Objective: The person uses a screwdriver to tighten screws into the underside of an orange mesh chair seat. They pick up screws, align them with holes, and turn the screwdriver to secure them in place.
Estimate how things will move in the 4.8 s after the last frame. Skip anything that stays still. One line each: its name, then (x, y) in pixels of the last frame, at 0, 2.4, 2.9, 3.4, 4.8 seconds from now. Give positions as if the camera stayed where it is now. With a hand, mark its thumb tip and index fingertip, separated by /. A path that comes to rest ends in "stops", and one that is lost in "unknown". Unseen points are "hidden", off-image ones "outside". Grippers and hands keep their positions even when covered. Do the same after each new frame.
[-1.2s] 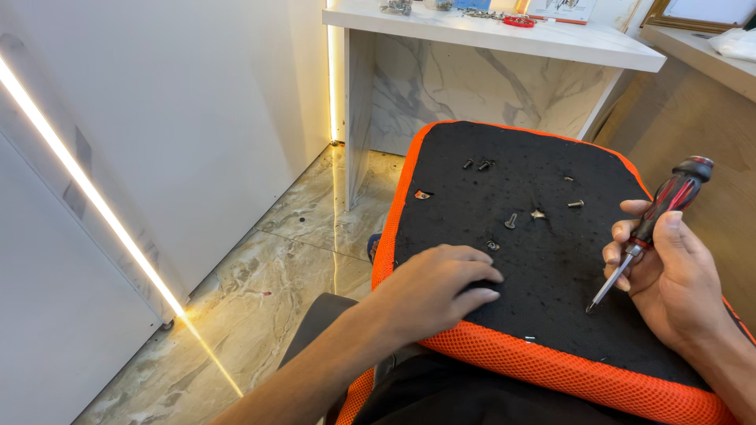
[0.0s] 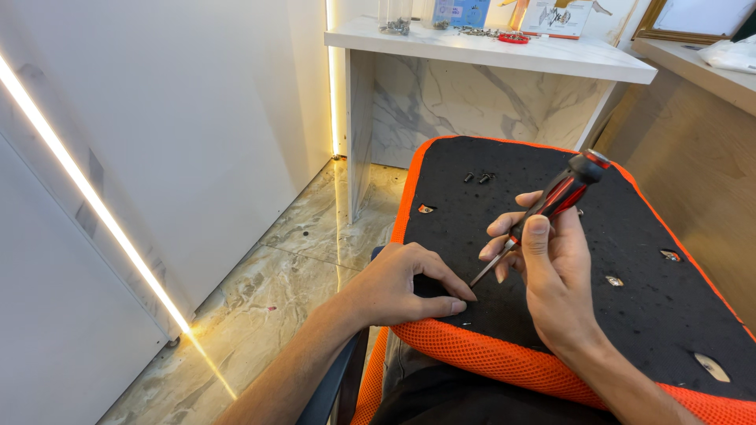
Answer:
red and black screwdriver: (540, 215) hidden hidden (681, 307) (679, 221)
black screw: (484, 179) (484, 179) (490, 179) (496, 178) (540, 206)
dark round-head screw: (468, 297) hidden (469, 278) stops
left hand: (458, 312)/(468, 299) (580, 213)/(577, 207) (508, 184)/(504, 163) (499, 185)/(500, 177) (540, 210)/(542, 205)

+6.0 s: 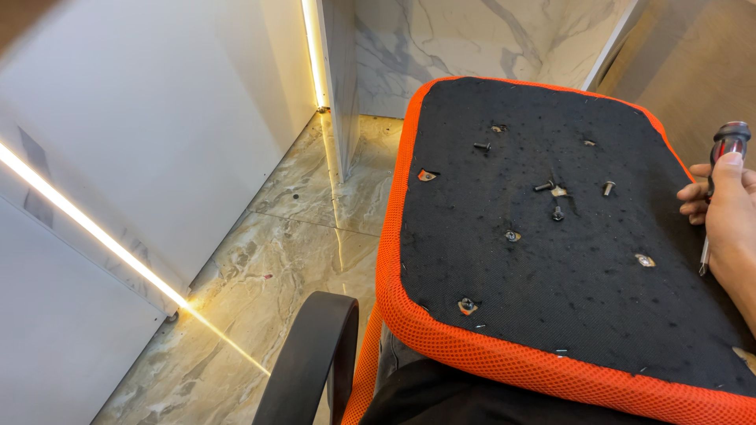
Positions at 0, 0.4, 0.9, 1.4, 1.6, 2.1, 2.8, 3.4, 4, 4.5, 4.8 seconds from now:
red and black screwdriver: (718, 191) (720, 193) (720, 193) (722, 192) (726, 192) (740, 186) (730, 164) (692, 180) (692, 181) (693, 184) (708, 178)
black screw: (482, 146) (482, 146) (482, 146) hidden hidden hidden hidden hidden hidden hidden (418, 162)
left hand: (558, 138)/(530, 101) (559, 121)/(526, 72) (585, 78)/(549, 18) (555, 197)/(527, 151) (535, 172)/(515, 143) (507, 158)/(505, 154) (478, 155)/(471, 158) (455, 168)/(451, 167) (425, 173)/(426, 171) (420, 163)/(419, 152) (419, 164)/(419, 159)
right hand: (737, 161)/(699, 178) (736, 161)/(700, 180) (736, 162)/(701, 179) (740, 154)/(699, 177) (747, 155)/(703, 177) outside/(722, 171) outside/(713, 145) (732, 149)/(677, 153) (731, 148)/(677, 154) (732, 150)/(680, 157) (754, 149)/(701, 154)

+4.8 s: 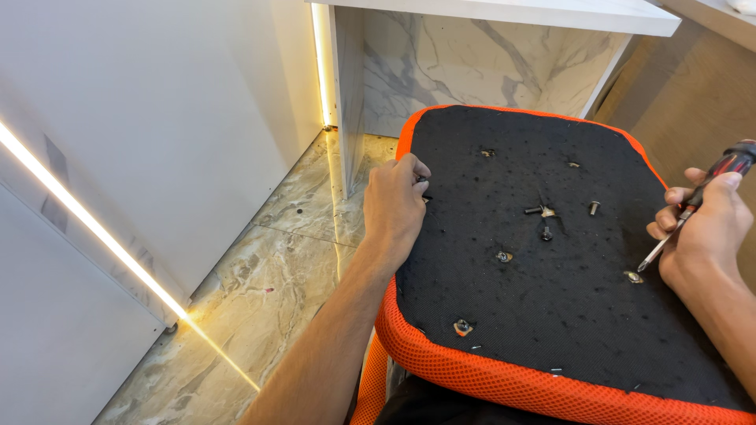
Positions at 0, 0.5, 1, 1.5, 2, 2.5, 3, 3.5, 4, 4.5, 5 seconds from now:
red and black screwdriver: (697, 201) (693, 205) (677, 191) (515, 89) (464, 86) (458, 75) (465, 82) (453, 95) (480, 89) (464, 91) (466, 88)
left hand: (423, 182)/(423, 177) (417, 193)/(420, 181) (427, 193)/(427, 183) (431, 195)/(423, 186) (424, 185)/(418, 178) (428, 185)/(422, 177) (432, 189)/(424, 179) (439, 190)/(430, 181) stops
right hand: (738, 174)/(689, 178) (736, 178)/(686, 181) (708, 166)/(669, 167) (518, 79)/(521, 68) (450, 91)/(509, 35) (441, 87)/(489, 13) (442, 95)/(492, 27) (431, 113)/(465, 44) (458, 105)/(506, 41) (442, 108)/(480, 41) (442, 106)/(479, 36)

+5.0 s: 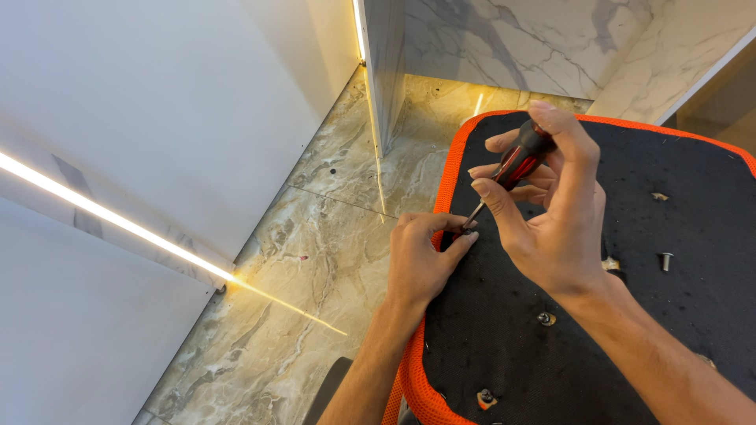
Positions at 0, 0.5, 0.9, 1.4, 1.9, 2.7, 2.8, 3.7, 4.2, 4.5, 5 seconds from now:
red and black screwdriver: (510, 169) (517, 169) (508, 173) (524, 165) (538, 162) (582, 197) (574, 183) (594, 196) (593, 198) (586, 193) (583, 194)
black screw: (464, 230) (465, 232) (469, 234) (468, 232) (468, 232) (472, 233) (472, 232) (469, 229) (476, 230) (465, 229) (478, 220)
right hand: (478, 178)/(535, 108) (486, 177)/(543, 109) (475, 181)/(526, 116) (489, 172)/(558, 111) (500, 162)/(586, 101) (562, 187)/(664, 158) (557, 182)/(646, 151) (603, 171)/(611, 157) (614, 180)/(622, 168) (601, 178)/(614, 164) (611, 173)/(607, 163)

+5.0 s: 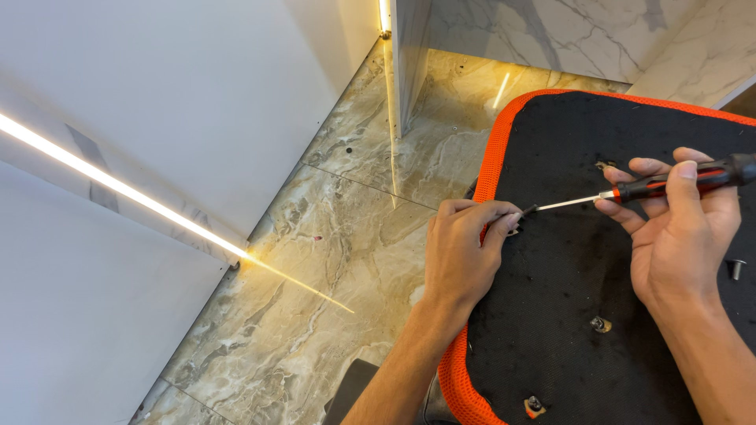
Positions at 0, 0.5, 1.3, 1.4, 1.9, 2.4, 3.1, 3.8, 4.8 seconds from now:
red and black screwdriver: (650, 187) (647, 194) (649, 203) (649, 203) (645, 202) (651, 201) (636, 178) (642, 164) (640, 161)
black screw: (528, 211) (536, 188) (518, 200) (516, 201) (505, 209) (516, 224) stops
left hand: (518, 218)/(519, 213) (526, 230)/(512, 190) (560, 211)/(557, 200) (559, 207)/(552, 197) (512, 211)/(508, 205) (521, 232)/(519, 218) (523, 230)/(522, 219) (529, 223)/(524, 208) (532, 223)/(516, 222)
right hand: (689, 164)/(683, 153) (697, 169)/(686, 166) (704, 183)/(687, 178) (708, 185)/(688, 176) (708, 186)/(688, 177) (716, 183)/(693, 176) (649, 154)/(671, 131) (617, 160)/(726, 106) (623, 157)/(721, 82)

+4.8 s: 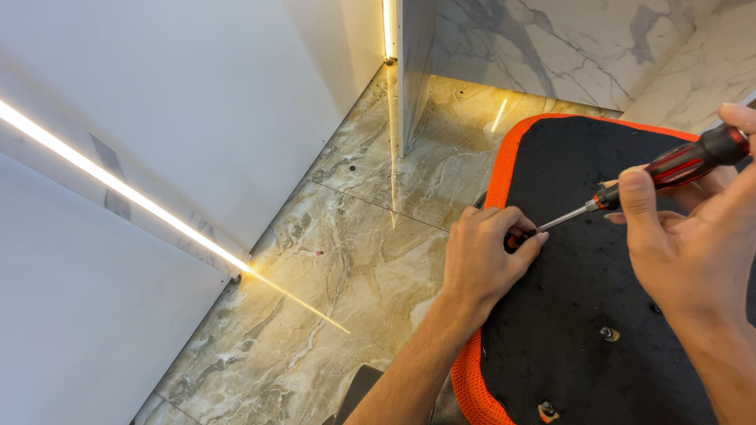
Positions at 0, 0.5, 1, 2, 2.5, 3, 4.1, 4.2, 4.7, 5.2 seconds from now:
red and black screwdriver: (647, 179) (652, 213) (639, 190) (645, 196) (643, 198) (633, 198) (627, 189) (630, 192) (626, 182) (624, 179)
black screw: (530, 234) (529, 244) (530, 238) (541, 236) (510, 216) (519, 235) (538, 240) (536, 239) stops
left hand: (543, 237)/(527, 236) (548, 250)/(538, 243) (551, 246)/(535, 233) (544, 242)/(534, 231) (514, 221)/(512, 215) (525, 244)/(521, 231) (546, 249)/(537, 236) stops
right hand: (631, 176)/(719, 111) (670, 188)/(652, 188) (638, 187)/(697, 130) (655, 195)/(706, 128) (652, 182)/(645, 171) (640, 185)/(644, 169) (617, 191)/(662, 139) (624, 187)/(669, 138) (625, 176)/(623, 155) (600, 177)/(627, 142)

